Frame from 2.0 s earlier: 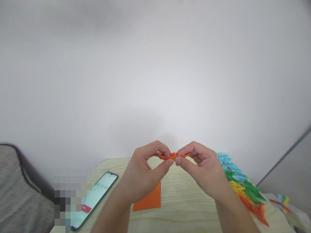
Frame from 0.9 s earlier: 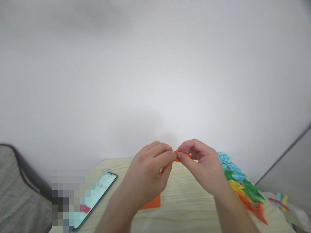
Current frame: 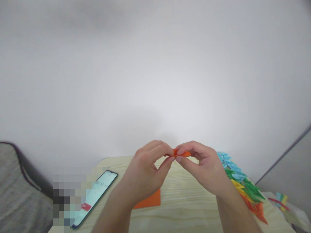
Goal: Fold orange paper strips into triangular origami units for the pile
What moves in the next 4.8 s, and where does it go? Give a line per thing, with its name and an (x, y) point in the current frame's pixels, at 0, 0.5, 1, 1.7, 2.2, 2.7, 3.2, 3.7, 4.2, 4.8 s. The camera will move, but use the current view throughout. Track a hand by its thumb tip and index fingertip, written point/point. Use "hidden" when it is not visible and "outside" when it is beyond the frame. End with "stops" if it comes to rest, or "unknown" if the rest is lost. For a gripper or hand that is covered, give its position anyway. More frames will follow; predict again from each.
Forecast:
left hand: (171, 158)/(175, 160) (173, 157)/(174, 157) (171, 155)/(171, 157) (174, 158)/(175, 155) (172, 156)/(172, 156) (175, 156)/(176, 158) (168, 154)/(172, 151) (170, 156)/(178, 157) (170, 156)/(178, 154) (174, 156)/(182, 152)
right hand: (179, 157)/(177, 154) (180, 155)/(178, 154) (180, 156)/(180, 158) (179, 157)/(179, 162) (181, 156)/(177, 161) (180, 157)/(178, 159) (181, 154)/(179, 153) (183, 153)/(181, 152) (183, 155)/(179, 157) (185, 152)/(179, 153)

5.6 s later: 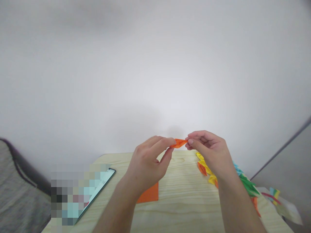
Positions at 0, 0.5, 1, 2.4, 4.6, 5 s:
small folded orange origami unit: (179, 143) (178, 141) (176, 140) (178, 144) (265, 208) (268, 209)
left hand: (169, 150)/(178, 146) (169, 148)/(177, 143) (169, 144)/(178, 136) (170, 148)/(179, 143) unknown
right hand: (188, 140)/(188, 137) (188, 140)/(186, 138) (186, 140)/(182, 138) (188, 146)/(184, 146) (281, 224)/(275, 215) (260, 218)/(262, 207)

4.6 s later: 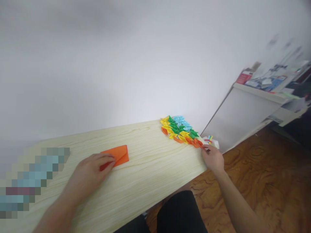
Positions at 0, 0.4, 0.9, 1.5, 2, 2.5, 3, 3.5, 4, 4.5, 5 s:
orange square paper sheet: hidden (114, 156) (145, 188) (145, 191) (144, 192) (147, 193) (148, 195) (148, 195) (148, 195) (150, 193) (148, 191)
right hand: (205, 149)/(203, 146) (193, 148)/(195, 142) (157, 193)/(151, 192) (149, 195)/(147, 198) (143, 187)/(144, 189) (142, 184)/(143, 188) (142, 184)/(144, 188) (141, 184)/(143, 188) (142, 184)/(143, 187) (143, 183)/(143, 182) (145, 183)/(145, 179)

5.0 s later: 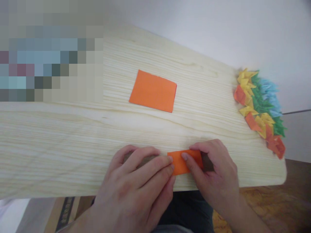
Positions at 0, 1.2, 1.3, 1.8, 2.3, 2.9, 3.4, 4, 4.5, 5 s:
orange square paper sheet: (184, 162) (186, 169) (185, 174) (185, 179) (217, 227) hidden hidden hidden hidden hidden
left hand: (171, 177)/(180, 172) (175, 184)/(178, 182) (175, 193)/(179, 191) (165, 201)/(179, 195) outside unknown
right hand: (188, 155)/(191, 153) (206, 168)/(212, 155) (206, 172)/(209, 161) (182, 195)/(195, 183) (229, 226)/outside unknown

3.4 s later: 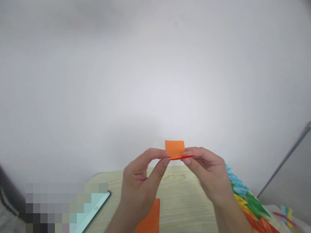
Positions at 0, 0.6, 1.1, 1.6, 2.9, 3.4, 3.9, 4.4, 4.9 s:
orange square paper sheet: (175, 151) (175, 156) (175, 157) (173, 158) (178, 162) (177, 168) (176, 167) (176, 167) (176, 161)
left hand: (168, 160)/(170, 157) (168, 164)/(171, 161) (171, 164)/(170, 164) (170, 163)/(162, 152) (174, 168)/(178, 168) (172, 165)/(176, 164) (171, 165)/(174, 165) (171, 159)/(171, 164) (167, 157)/(167, 157)
right hand: (184, 161)/(183, 156) (182, 162)/(186, 163) (182, 160)/(186, 161) (181, 160)/(186, 165) (183, 160)/(182, 161) (181, 165)/(179, 164) (182, 164)/(181, 164) (181, 165)/(179, 169) (182, 165)/(179, 170)

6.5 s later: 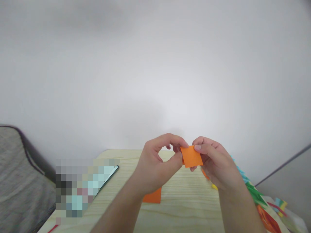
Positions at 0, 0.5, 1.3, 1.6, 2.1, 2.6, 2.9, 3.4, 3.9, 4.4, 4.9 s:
orange square paper sheet: (191, 157) (185, 144) (180, 142) (183, 143) (186, 146) (186, 146) (186, 146) (188, 144) (187, 143) (185, 140) (186, 138)
left hand: (181, 154)/(187, 149) (174, 141)/(175, 141) (182, 147)/(182, 159) (183, 150)/(183, 161) (187, 155)/(187, 162) (186, 155)/(188, 160) (185, 155)/(189, 159) (185, 152)/(189, 153) (186, 150)/(192, 152) (185, 150)/(189, 146) (186, 148)/(190, 149)
right hand: (194, 146)/(194, 151) (198, 140)/(195, 134) (190, 155)/(190, 152) (192, 153)/(198, 153) (192, 151)/(202, 153) (191, 152)/(195, 141) (191, 151)/(194, 144) (192, 149)/(195, 143) (193, 147)/(196, 142) (195, 145)/(193, 148) (190, 149)/(190, 153)

